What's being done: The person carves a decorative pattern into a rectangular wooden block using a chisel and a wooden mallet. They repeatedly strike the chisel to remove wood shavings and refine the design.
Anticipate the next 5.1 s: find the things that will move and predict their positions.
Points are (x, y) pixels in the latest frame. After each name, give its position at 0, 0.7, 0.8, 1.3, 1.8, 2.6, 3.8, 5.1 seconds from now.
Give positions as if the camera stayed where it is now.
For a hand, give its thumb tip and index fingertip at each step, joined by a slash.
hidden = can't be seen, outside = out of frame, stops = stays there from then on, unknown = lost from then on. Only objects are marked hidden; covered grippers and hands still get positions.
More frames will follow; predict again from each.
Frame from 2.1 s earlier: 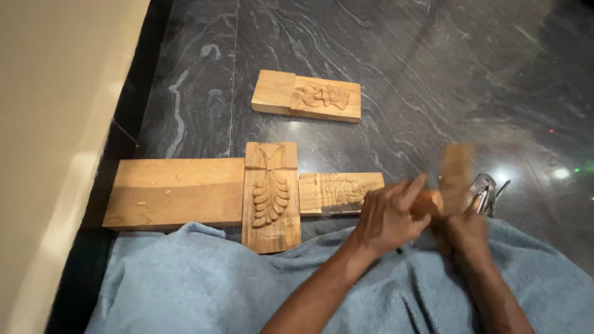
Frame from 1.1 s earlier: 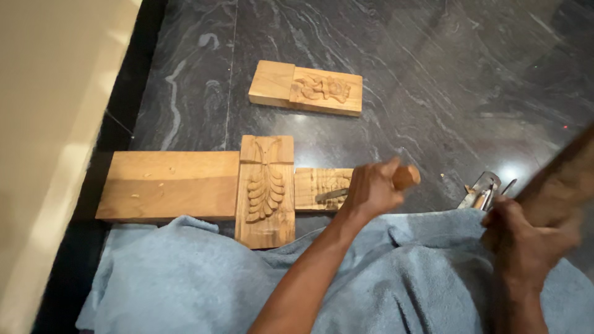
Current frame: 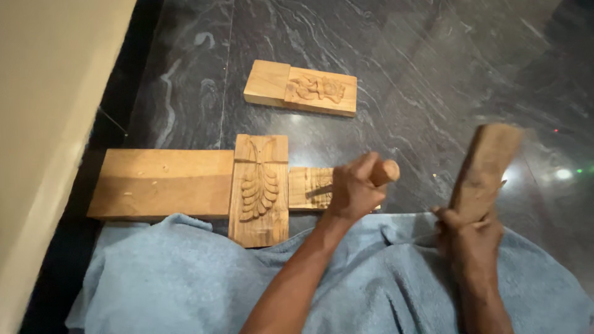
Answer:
wooden-handled chisel: (357, 181) (366, 200) (367, 202) (364, 197) (362, 199) (368, 204) (359, 200) (313, 172)
dark wooden block mallet: (481, 184) (492, 191) (495, 190) (454, 194) (432, 200) (477, 195) (431, 202) (437, 195)
left hand: (382, 173)/(375, 169) (396, 203)/(393, 189) (391, 202)/(390, 193) (390, 193)/(390, 186) (386, 195)/(389, 188) (391, 209)/(395, 190) (383, 195)/(384, 186) (347, 158)/(334, 167)
right hand: (437, 213)/(454, 211) (452, 208)/(459, 205) (452, 208)/(460, 203) (429, 229)/(442, 223) (423, 232)/(436, 222) (437, 217)/(450, 210) (417, 238)/(444, 226) (407, 231)/(434, 219)

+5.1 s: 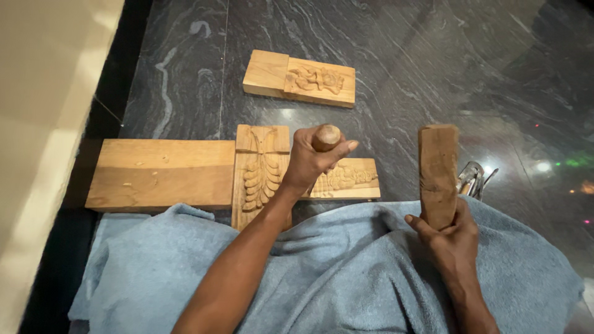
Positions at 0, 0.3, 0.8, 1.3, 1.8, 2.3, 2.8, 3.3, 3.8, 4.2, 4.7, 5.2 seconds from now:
wooden-handled chisel: (319, 158) (326, 163) (325, 166) (324, 162) (325, 163) (327, 172) (322, 141) (327, 159) (331, 160) (331, 160) (327, 157) (331, 162)
dark wooden block mallet: (438, 181) (545, 152) (374, 157) (444, 163) (491, 154) (382, 147) (454, 164) (455, 165) (544, 138) (388, 129) (495, 149) (536, 136)
left hand: (354, 144)/(341, 152) (357, 157)/(347, 163) (350, 165)/(344, 165) (352, 150)/(348, 152) (352, 153)/(349, 157) (349, 172)/(344, 170) (348, 133)/(344, 135) (357, 148)/(348, 152) (358, 153)/(350, 155) (352, 156)/(346, 157) (356, 148)/(349, 151) (357, 155)/(350, 158)
right hand: (409, 216)/(434, 205) (459, 186)/(482, 180) (392, 194)/(404, 158) (413, 198)/(446, 179) (431, 188)/(484, 167) (399, 190)/(413, 152) (412, 201)/(442, 181) (415, 201)/(449, 183) (449, 177)/(467, 177) (401, 170)/(418, 132) (427, 189)/(471, 177) (441, 178)/(471, 175)

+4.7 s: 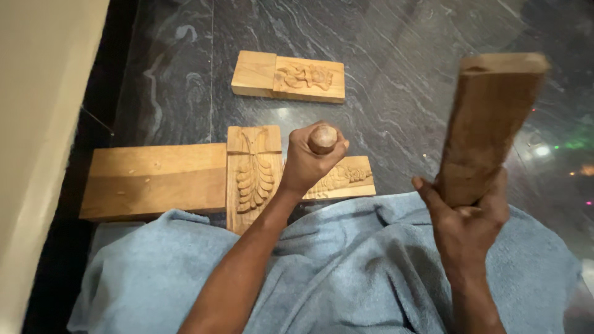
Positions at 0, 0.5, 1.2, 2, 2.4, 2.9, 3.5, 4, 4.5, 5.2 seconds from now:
wooden-handled chisel: (318, 153) (323, 158) (365, 148) (364, 181) (362, 178) (362, 178) (360, 179) (347, 162) (376, 188) (364, 183)
dark wooden block mallet: (484, 135) (523, 120) (511, 137) (529, 155) (431, 178) (496, 165) (477, 171) (444, 171) (470, 179) (507, 174)
left hand: (346, 143)/(340, 146) (349, 149)/(341, 153) (393, 141)/(385, 128) (404, 169)/(390, 169) (395, 175)/(392, 168) (388, 174)/(389, 168) (388, 176)/(389, 167) (378, 145)/(371, 139) (415, 185)/(401, 181) (395, 178)/(391, 174)
right hand: (419, 179)/(462, 165) (432, 168)/(461, 163) (451, 173)/(480, 164) (484, 172)/(498, 172) (435, 204)/(444, 203) (439, 197)/(459, 191) (431, 199)/(454, 189) (416, 201)/(437, 184) (442, 195)/(449, 196) (449, 202)/(464, 198)

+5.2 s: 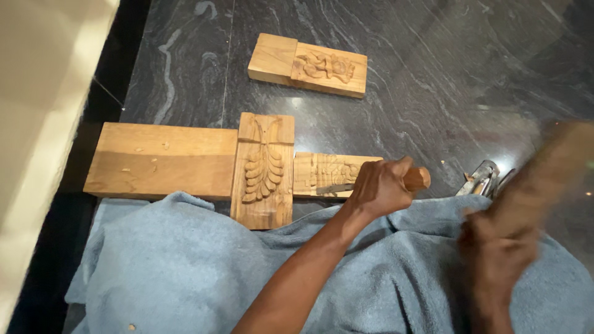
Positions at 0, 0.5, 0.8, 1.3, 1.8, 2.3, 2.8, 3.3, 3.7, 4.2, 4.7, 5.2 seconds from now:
wooden-handled chisel: (375, 184) (374, 186) (374, 186) (373, 187) (354, 160) (377, 190) (376, 191) (375, 190) (375, 188) (372, 186) (370, 172) (325, 150)
dark wooden block mallet: (532, 190) (459, 189) (450, 192) (474, 190) (483, 196) (497, 196) (524, 191) (544, 202) (484, 197) (485, 192) (467, 191) (464, 190)
left hand: (408, 182)/(404, 177) (407, 185)/(406, 180) (408, 186)/(408, 181) (402, 190)/(402, 187) (401, 154)/(392, 148) (410, 195)/(411, 183) (405, 192)/(406, 182) (402, 189)/(405, 185) (401, 186)/(402, 181) (397, 185)/(399, 179) (404, 171)/(394, 166) (357, 142)/(349, 142)
right hand: (464, 213)/(481, 211) (434, 223)/(459, 208) (434, 226)/(449, 213) (433, 226)/(464, 193) (449, 218)/(461, 207) (468, 214)/(475, 210) (475, 218)/(500, 211) (473, 225)/(504, 223) (436, 231)/(475, 203) (436, 229)/(468, 206) (431, 227)/(465, 201) (428, 226)/(458, 201)

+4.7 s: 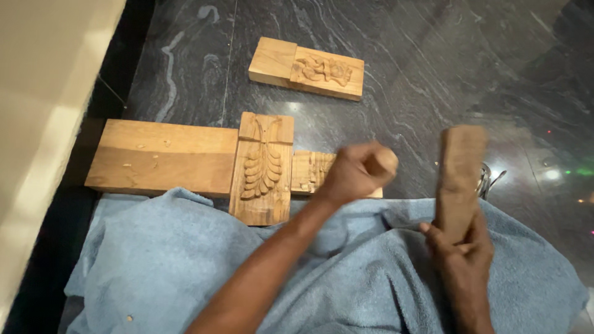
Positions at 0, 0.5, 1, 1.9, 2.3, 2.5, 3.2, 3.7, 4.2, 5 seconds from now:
wooden-handled chisel: (367, 171) (323, 148) (328, 155) (315, 130) (323, 141) (324, 144) (331, 148) (324, 128) (311, 99) (370, 175)
dark wooden block mallet: (459, 190) (456, 189) (502, 172) (478, 149) (480, 147) (498, 145) (384, 141) (465, 140) (478, 143) (525, 142)
left hand: (398, 170)/(389, 165) (354, 141)/(346, 141) (354, 151)/(350, 149) (343, 121)/(340, 120) (353, 134)/(344, 138) (352, 136)/(345, 140) (353, 146)/(352, 140) (353, 115)/(345, 119) (335, 82)/(336, 78) (400, 174)/(403, 161)
right hand: (425, 224)/(457, 200) (422, 224)/(451, 200) (453, 212)/(488, 194) (424, 185)/(446, 181) (426, 187)/(455, 179) (433, 184)/(462, 175) (403, 186)/(417, 157) (429, 181)/(455, 172) (435, 182)/(465, 172) (466, 173)/(494, 173)

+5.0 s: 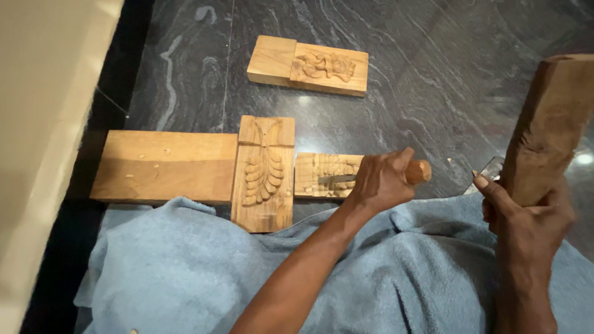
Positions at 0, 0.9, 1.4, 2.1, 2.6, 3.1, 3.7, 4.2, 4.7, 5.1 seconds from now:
wooden-handled chisel: (376, 176) (374, 172) (374, 173) (366, 161) (389, 176) (375, 145) (375, 166) (373, 164) (373, 166) (367, 169)
dark wooden block mallet: (546, 139) (479, 176) (484, 181) (455, 181) (488, 185) (487, 182) (500, 178) (515, 171) (512, 175) (444, 178)
left hand: (407, 174)/(410, 161) (404, 164)/(406, 158) (404, 166)/(405, 159) (397, 154)/(390, 146) (433, 176)/(424, 166) (418, 141)/(405, 145) (411, 161)/(404, 154) (403, 159)/(406, 140) (403, 163)/(406, 150) (403, 164)/(403, 153)
right hand: (479, 174)/(510, 174) (448, 204)/(464, 202) (436, 207)/(458, 192) (429, 211)/(445, 198) (456, 203)/(465, 204) (459, 203)/(465, 202) (464, 202)/(478, 201) (478, 188)/(478, 202) (469, 195)/(467, 197) (426, 212)/(448, 183)

